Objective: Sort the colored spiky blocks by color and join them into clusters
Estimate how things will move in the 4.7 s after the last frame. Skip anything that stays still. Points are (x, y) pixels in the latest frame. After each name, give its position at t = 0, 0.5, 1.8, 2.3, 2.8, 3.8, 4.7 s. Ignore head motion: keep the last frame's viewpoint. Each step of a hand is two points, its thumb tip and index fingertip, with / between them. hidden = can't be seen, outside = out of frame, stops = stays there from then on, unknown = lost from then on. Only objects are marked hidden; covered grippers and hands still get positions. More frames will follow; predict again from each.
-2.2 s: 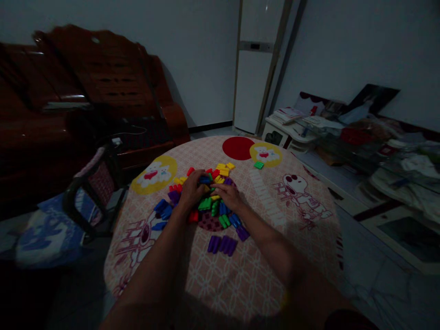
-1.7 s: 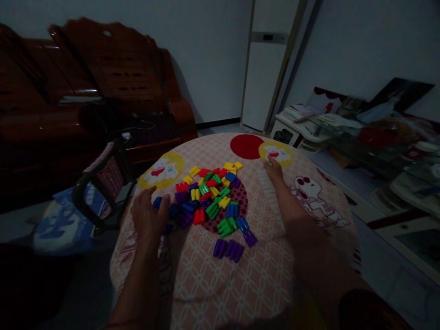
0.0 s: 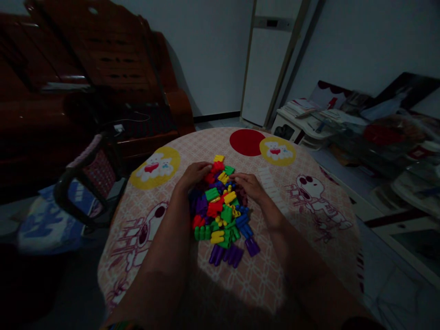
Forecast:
blue spiky block: hidden hidden hidden (247, 189) (299, 172) (303, 179) (303, 179)
left hand: (210, 167)/(211, 167) (196, 166)/(198, 165) (194, 169)/(195, 167) (195, 169)/(194, 167) (194, 169)/(194, 167) (195, 169)/(195, 167) (190, 168)/(192, 165)
right hand: (234, 179)/(229, 178) (234, 189)/(231, 185) (261, 186)/(260, 184) (254, 193)/(254, 196) (310, 166)/(309, 167) (307, 166)/(304, 169) (234, 190)/(238, 194)

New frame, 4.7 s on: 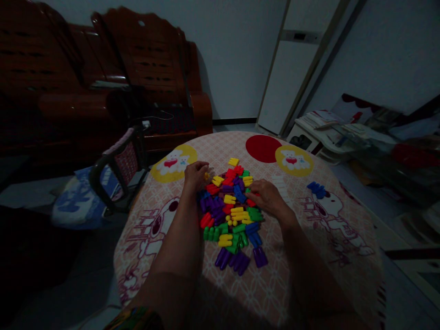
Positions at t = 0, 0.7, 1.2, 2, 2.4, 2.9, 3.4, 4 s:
blue spiky block: hidden (243, 187) (297, 179) (308, 187) (313, 192) stops
red spiky block: (251, 203) (264, 204) (273, 205) stops
left hand: (207, 167)/(208, 165) (207, 167)/(208, 165) (207, 168)/(208, 166) (201, 165)/(203, 163) (202, 198)/(202, 193) (239, 191)/(240, 188) (212, 169)/(214, 166) (206, 174)/(207, 174)
right hand: (247, 195)/(250, 199) (243, 193)/(239, 191) (298, 179)/(295, 178) (301, 176)/(301, 178) (271, 181)/(271, 183) (257, 187)/(253, 181) (248, 196)/(245, 189) (258, 182)/(257, 186)

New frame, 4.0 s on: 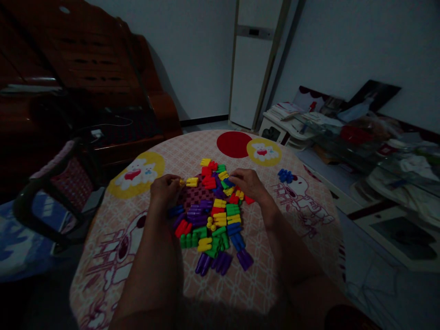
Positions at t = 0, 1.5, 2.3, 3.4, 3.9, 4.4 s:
blue spiky block: (228, 182) (275, 178) hidden (280, 178) stops
blue spiky block: hidden hidden hidden (233, 179) (290, 180) (288, 180)
right hand: (230, 179)/(231, 183) (279, 176)/(277, 172) (249, 182)/(248, 184) (236, 181)/(231, 178) (298, 179)/(292, 178) (294, 179)/(290, 177)

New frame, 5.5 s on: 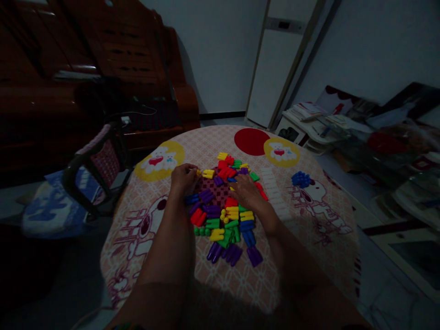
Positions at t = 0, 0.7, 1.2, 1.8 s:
blue spiky block: (232, 180) (278, 167) (298, 181) (298, 182)
right hand: (230, 191)/(228, 187) (283, 172)/(278, 170) (300, 180)/(301, 183) (301, 181)/(300, 182)

